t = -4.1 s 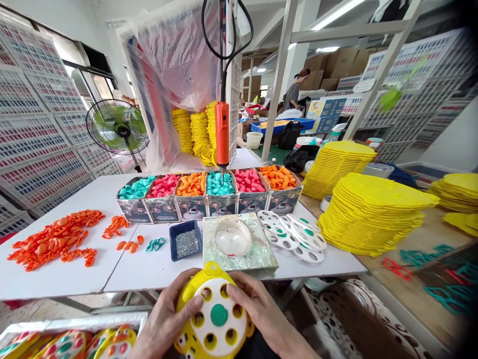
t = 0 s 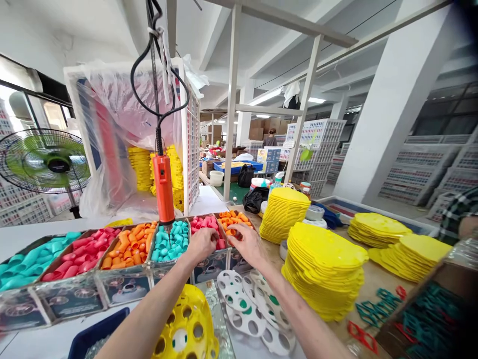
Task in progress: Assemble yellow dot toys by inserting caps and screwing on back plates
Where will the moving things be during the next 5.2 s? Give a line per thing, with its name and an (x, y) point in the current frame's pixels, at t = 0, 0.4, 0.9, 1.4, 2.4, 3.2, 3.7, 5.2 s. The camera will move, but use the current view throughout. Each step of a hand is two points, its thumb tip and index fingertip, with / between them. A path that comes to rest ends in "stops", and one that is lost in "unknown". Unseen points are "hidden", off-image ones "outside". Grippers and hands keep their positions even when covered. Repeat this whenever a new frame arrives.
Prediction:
orange cap: hidden (230, 237) (244, 242) (208, 295) (186, 316) stops
pink cap: hidden hidden (214, 235) (170, 282) outside (171, 313) (169, 323) (169, 323)
left hand: (219, 243)/(217, 240) (217, 240)/(214, 236) (217, 237)/(215, 233) (164, 285)/(177, 276) outside outside outside (137, 260)/(136, 255)
right hand: (229, 236)/(225, 230) (231, 238)/(229, 235) (239, 247)/(239, 242) (201, 303)/(202, 294) outside (165, 324)/(167, 315) (191, 305)/(186, 302) (165, 262)/(167, 255)

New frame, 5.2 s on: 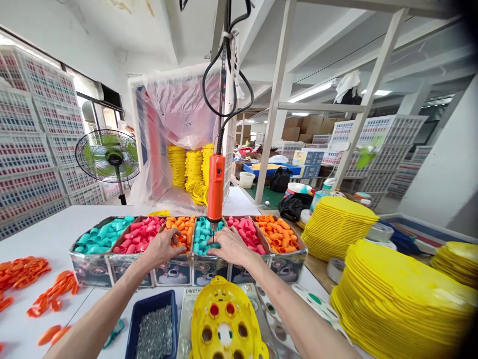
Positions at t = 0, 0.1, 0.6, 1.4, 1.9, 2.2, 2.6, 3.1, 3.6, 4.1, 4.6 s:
teal cap: hidden hidden (223, 240) (227, 316) (208, 328) (207, 336) stops
orange cap: hidden hidden hidden (164, 342) outside outside outside (229, 355) outside stops
left hand: (184, 246)/(181, 242) (184, 246)/(180, 243) (186, 242)/(177, 249) (164, 328)/(159, 333) outside outside outside outside outside outside (129, 278)/(133, 272)
right hand: (208, 253)/(208, 247) (207, 253)/(208, 246) (220, 244)/(221, 238) (224, 325)/(222, 315) (204, 342)/(211, 327) (212, 358)/(211, 355) outside outside outside (202, 312)/(197, 314) (174, 248)/(170, 240)

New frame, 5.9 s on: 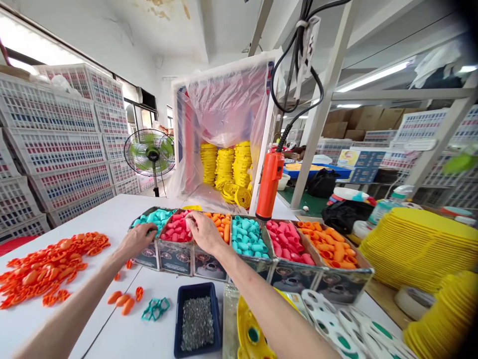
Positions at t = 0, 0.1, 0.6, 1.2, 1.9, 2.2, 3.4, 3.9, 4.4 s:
pink cap: (188, 220) (193, 222) (269, 278) (290, 338) (294, 349) (292, 348) (303, 349) (298, 354) (296, 349)
teal cap: hidden hidden hidden hidden hidden (147, 224) (165, 270) (170, 284) (172, 288)
left hand: (156, 230)/(159, 231) (154, 230)/(158, 231) (157, 231)/(150, 235) (155, 229)/(151, 233) (152, 222)/(154, 221) (151, 222)/(150, 219) (166, 265)/(164, 261) (173, 280)/(170, 275) (176, 283)/(171, 278)
right hand: (189, 219)/(185, 224) (192, 221)/(187, 224) (266, 279)/(261, 282) (292, 338)/(285, 332) (293, 345)/(284, 343) (293, 357)/(285, 347) (297, 348)/outside (290, 350)/outside (288, 345)/outside

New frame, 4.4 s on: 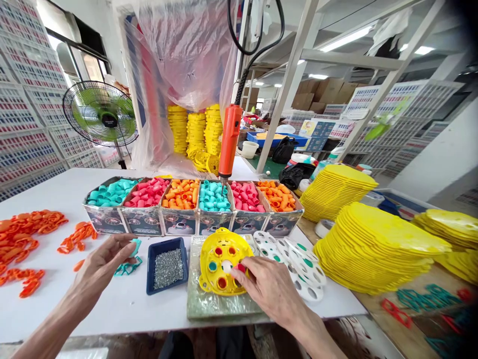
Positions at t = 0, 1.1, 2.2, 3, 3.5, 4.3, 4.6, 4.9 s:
pink cap: (240, 268) (240, 268) (240, 264) (244, 268) (268, 257) (245, 270) (244, 271) (242, 277)
teal cap: (134, 247) (139, 254) (148, 256) (188, 274) (192, 279) (196, 284) (197, 286) (197, 289)
left hand: (137, 242)/(135, 240) (140, 248)/(138, 246) (150, 249)/(149, 246) (191, 281)/(191, 268) (196, 286)/(194, 275) (200, 292)/(197, 281) (201, 293)/(198, 282) (201, 295)/(197, 285)
right hand: (234, 267)/(246, 279) (237, 268)/(241, 273) (238, 265)/(239, 267) (244, 270)/(240, 269) (265, 260)/(265, 259) (246, 272)/(244, 266) (247, 274)/(242, 269) (242, 279)/(241, 274)

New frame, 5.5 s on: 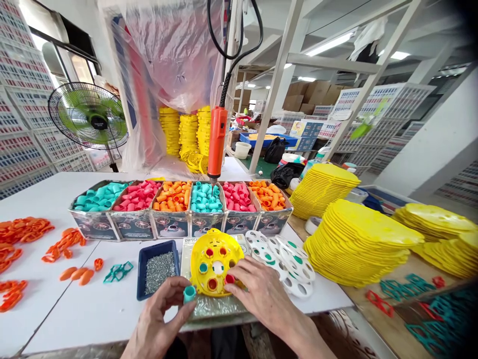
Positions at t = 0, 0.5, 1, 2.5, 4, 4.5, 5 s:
pink cap: (229, 280) (234, 273) (232, 279) (250, 294) hidden hidden (227, 294)
teal cap: (190, 294) (190, 295) (195, 292) (223, 294) (230, 282) (231, 283) hidden
left hand: (194, 299)/(191, 290) (195, 302)/(191, 292) (200, 298)/(198, 286) (223, 300)/(222, 271) (202, 294)/(210, 284) (208, 298)/(212, 290) (233, 310)/(241, 303)
right hand: (228, 284)/(228, 282) (232, 276)/(232, 272) (233, 280)/(229, 276) (224, 301)/(219, 290) (229, 285)/(229, 285) (241, 261)/(227, 257) (230, 295)/(210, 277)

